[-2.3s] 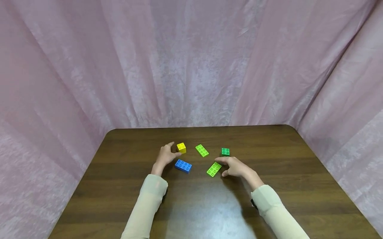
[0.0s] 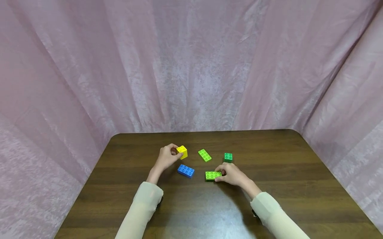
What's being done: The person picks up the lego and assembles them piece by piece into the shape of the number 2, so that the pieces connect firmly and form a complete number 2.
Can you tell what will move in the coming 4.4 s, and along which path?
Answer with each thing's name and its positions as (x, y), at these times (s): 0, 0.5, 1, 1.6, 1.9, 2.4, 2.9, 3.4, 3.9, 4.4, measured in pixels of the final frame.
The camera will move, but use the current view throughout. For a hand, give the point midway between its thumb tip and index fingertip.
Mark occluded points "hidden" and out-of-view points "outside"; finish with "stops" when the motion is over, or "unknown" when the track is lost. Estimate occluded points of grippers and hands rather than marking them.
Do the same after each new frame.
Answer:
yellow square lego brick: (183, 152) (187, 155) (192, 162) (192, 170) (193, 178) (195, 181) (198, 182) (203, 183) (206, 182) (208, 183)
lime green flat lego plate: (214, 175) (208, 180) (206, 182) (208, 181) (209, 184) (211, 185) (210, 185) (212, 186) stops
left hand: (179, 151) (182, 154) (188, 161) (188, 170) (189, 178) (191, 182) (195, 184) (199, 184) (203, 183) (204, 183)
right hand: (213, 176) (207, 180) (206, 182) (208, 182) (210, 184) stops

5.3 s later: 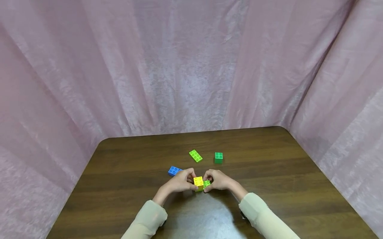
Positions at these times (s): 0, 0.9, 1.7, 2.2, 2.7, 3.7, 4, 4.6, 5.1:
left hand: (195, 184) (194, 185) (194, 185) (194, 185) (195, 185) (195, 185) (189, 179) (177, 167) (173, 171)

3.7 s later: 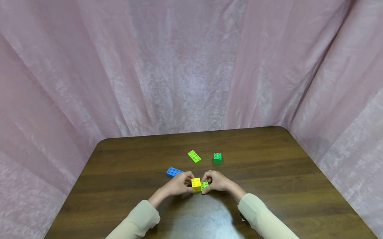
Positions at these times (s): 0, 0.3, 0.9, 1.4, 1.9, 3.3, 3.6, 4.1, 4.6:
blue rectangular lego brick: (175, 172) (175, 172) (175, 172) (175, 172) (176, 173) (182, 168) (188, 169) (195, 173) (199, 176)
left hand: (193, 186) (188, 180) (175, 168) (172, 171) (171, 171) (178, 169) (185, 170) (192, 174) (195, 177)

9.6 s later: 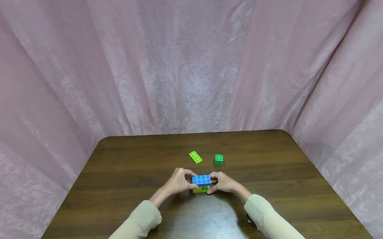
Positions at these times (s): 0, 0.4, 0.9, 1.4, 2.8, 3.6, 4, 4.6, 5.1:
dark green square lego brick: (219, 159) (219, 159) (219, 159) (219, 159) (221, 159) (212, 163) (209, 168) (209, 172) (208, 174)
right hand: (205, 188) (205, 186) (214, 166) (218, 155) (218, 159) (209, 163) (207, 168) (206, 173) (204, 175)

